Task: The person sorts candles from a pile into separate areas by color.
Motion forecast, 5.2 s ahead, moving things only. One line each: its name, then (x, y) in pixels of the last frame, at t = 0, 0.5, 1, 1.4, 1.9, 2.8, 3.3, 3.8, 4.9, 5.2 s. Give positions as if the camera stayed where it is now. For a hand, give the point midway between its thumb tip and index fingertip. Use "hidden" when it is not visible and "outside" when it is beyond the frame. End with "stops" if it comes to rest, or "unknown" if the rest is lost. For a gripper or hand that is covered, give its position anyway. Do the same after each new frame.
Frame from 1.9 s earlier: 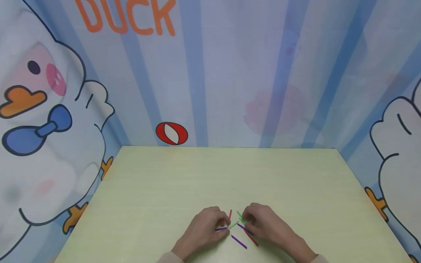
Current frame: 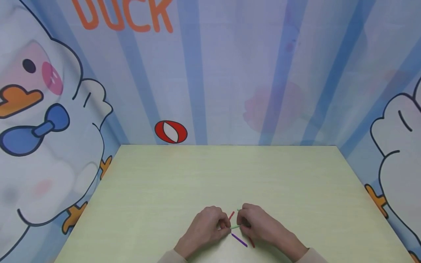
green candle: (235, 227) (235, 227) (235, 227) (236, 227) (235, 226) (234, 221) (233, 217) (231, 217) (219, 214) (212, 213)
left hand: (227, 221) (226, 221) (228, 221) (228, 221) (227, 220) (226, 215) (227, 211) (227, 212) (215, 209) (208, 210)
right hand: (239, 219) (240, 219) (239, 219) (240, 219) (240, 218) (238, 214) (237, 212) (236, 212) (233, 208) (234, 206)

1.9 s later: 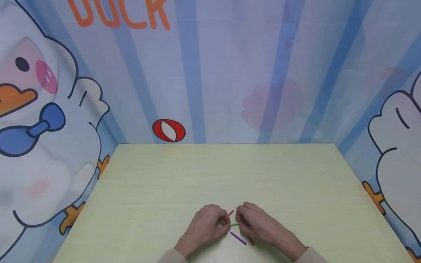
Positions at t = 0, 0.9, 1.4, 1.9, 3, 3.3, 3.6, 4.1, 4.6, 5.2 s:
green candle: (234, 224) (233, 219) (232, 216) (230, 216) (217, 213) (210, 212) (204, 211) (193, 215) (180, 220) (170, 225)
left hand: (226, 218) (225, 214) (226, 210) (225, 210) (213, 208) (207, 208) (200, 209) (190, 212) (179, 216) (170, 220)
right hand: (239, 216) (237, 212) (236, 211) (235, 210) (232, 206) (233, 205) (233, 204) (235, 204) (236, 204) (239, 201)

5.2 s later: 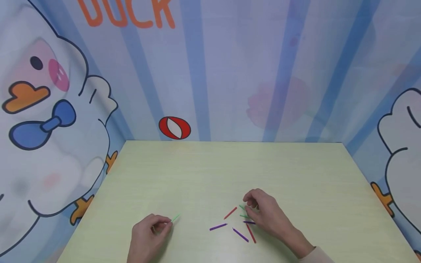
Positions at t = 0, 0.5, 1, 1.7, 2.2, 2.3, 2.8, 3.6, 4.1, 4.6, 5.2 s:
green candle: (174, 220) (169, 223) (167, 225) (167, 226) (168, 227) stops
left hand: (174, 216) (169, 218) (168, 221) (167, 223) (168, 224) (168, 224) (169, 224) (168, 219) (169, 216) (177, 210) (195, 200)
right hand: (243, 199) (242, 199) (243, 199) (243, 199) (243, 199) (243, 199) (244, 199) (247, 205) stops

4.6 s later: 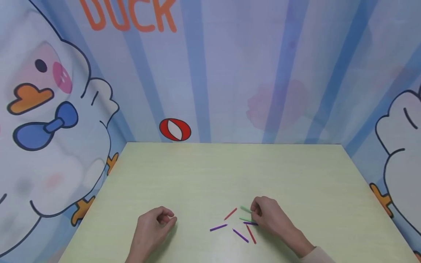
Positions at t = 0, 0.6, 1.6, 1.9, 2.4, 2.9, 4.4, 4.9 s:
green candle: (247, 210) (246, 208) (240, 207) (237, 208) (237, 209) stops
left hand: (177, 211) (195, 201) (220, 198) (224, 200) (229, 202) (230, 203) (233, 204) (233, 205)
right hand: (250, 207) (250, 205) (244, 203) (242, 204) stops

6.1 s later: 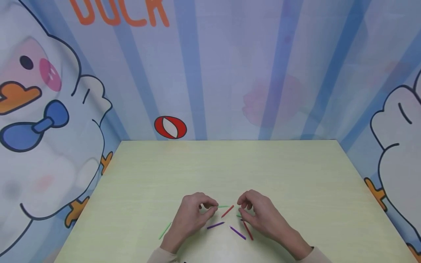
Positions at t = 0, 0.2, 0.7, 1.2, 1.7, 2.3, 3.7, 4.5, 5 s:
green candle: (221, 207) (217, 206) (209, 205) (197, 206) (185, 208) (176, 210) (164, 221) (166, 228) (166, 228)
left hand: (216, 201) (212, 201) (204, 202) (193, 203) (183, 205) (175, 206) (164, 215) (164, 214) (170, 207)

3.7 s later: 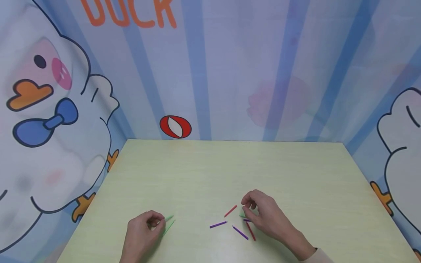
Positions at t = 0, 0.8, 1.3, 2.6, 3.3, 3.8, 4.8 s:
left hand: (167, 213) (168, 212) (174, 206) (193, 194) (201, 195) (210, 196) (231, 198)
right hand: (241, 201) (242, 201) (245, 202) (251, 213) (250, 213) (251, 213) (244, 203)

